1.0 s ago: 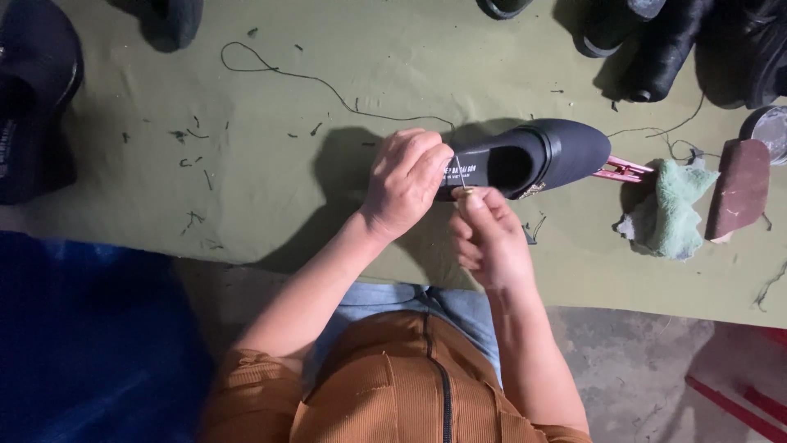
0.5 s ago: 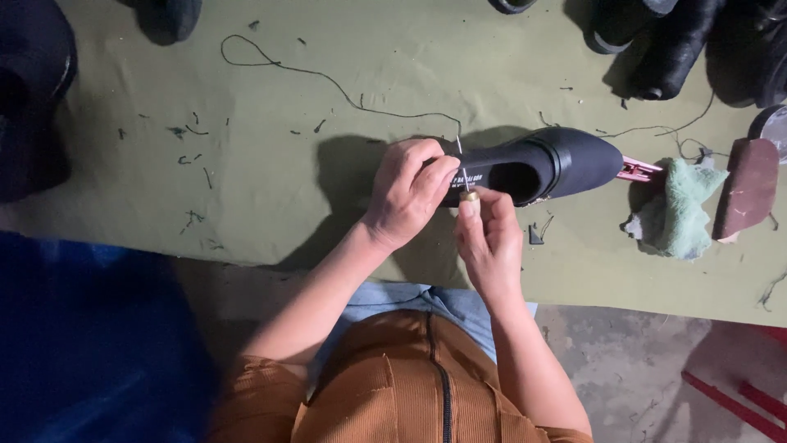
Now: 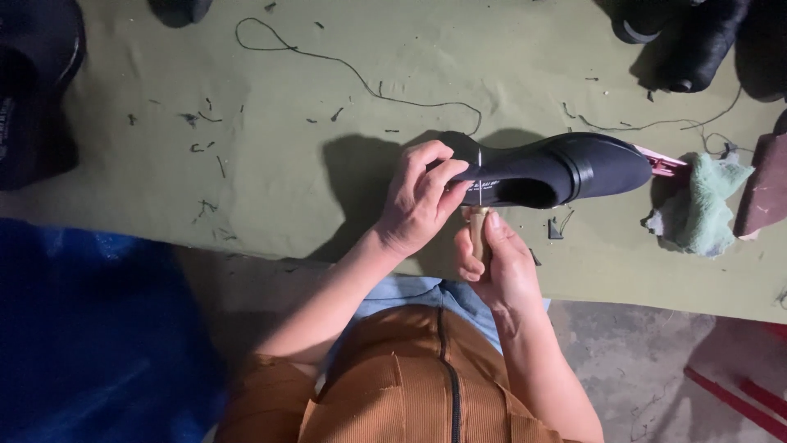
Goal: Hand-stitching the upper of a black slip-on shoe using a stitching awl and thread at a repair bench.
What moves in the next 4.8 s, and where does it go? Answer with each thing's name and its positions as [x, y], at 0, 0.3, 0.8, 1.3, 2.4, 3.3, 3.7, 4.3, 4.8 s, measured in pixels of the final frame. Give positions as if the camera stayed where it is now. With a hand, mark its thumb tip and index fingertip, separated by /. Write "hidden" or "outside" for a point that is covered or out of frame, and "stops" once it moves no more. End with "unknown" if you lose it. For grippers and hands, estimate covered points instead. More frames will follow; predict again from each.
wooden-handled stitching awl: [478, 213] [476, 218] [475, 219] [477, 219] [476, 218] [486, 200] [489, 191] [490, 191] [490, 197]
left hand: [468, 180]/[464, 160] [455, 164]/[460, 138] [457, 147]/[474, 155] [465, 138]/[469, 151] [460, 162]/[462, 175] [464, 155]/[465, 157] [462, 135]/[461, 140] [476, 157]/[469, 153] [480, 155]/[467, 163]
right hand: [492, 218]/[465, 212] [485, 225]/[466, 223] [485, 224]/[477, 242] [485, 223]/[480, 243] [486, 221]/[469, 222] [492, 208]/[485, 197] [484, 209]/[501, 182] stops

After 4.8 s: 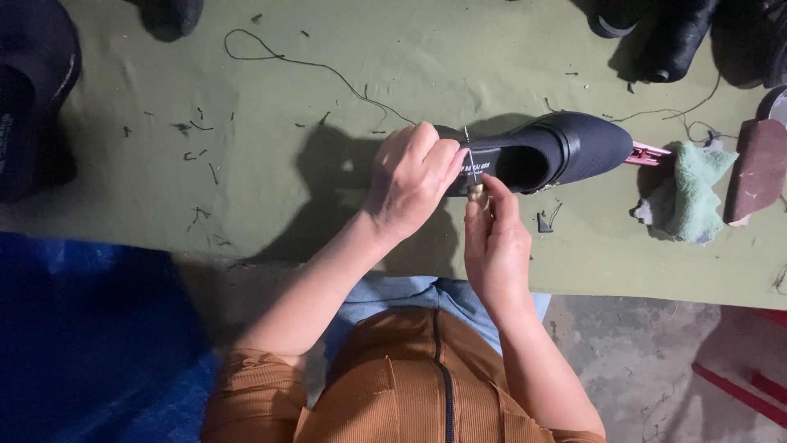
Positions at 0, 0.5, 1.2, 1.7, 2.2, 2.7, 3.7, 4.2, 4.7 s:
black slip-on shoe: [516, 156] [519, 153] [517, 154] [516, 148] [519, 151] [516, 155] [516, 151] [505, 146] [514, 138]
wooden-handled stitching awl: [476, 190] [480, 200] [478, 203] [487, 213] [489, 211] [524, 231] [571, 212] [569, 136] [572, 126]
left hand: [462, 146]/[451, 155] [464, 141]/[454, 142] [464, 141]/[455, 142] [457, 127]/[450, 135] [465, 139]/[459, 138] [457, 146]/[456, 144] [467, 135]/[458, 133] [430, 149]/[419, 134] [469, 160]/[519, 95]
right hand: [474, 206]/[485, 179] [485, 214]/[477, 190] [474, 221]/[489, 191] [501, 223]/[482, 204] [485, 227]/[493, 200] [525, 248]/[531, 217] [574, 227]/[574, 204] [537, 153]/[577, 114] [548, 146]/[575, 107]

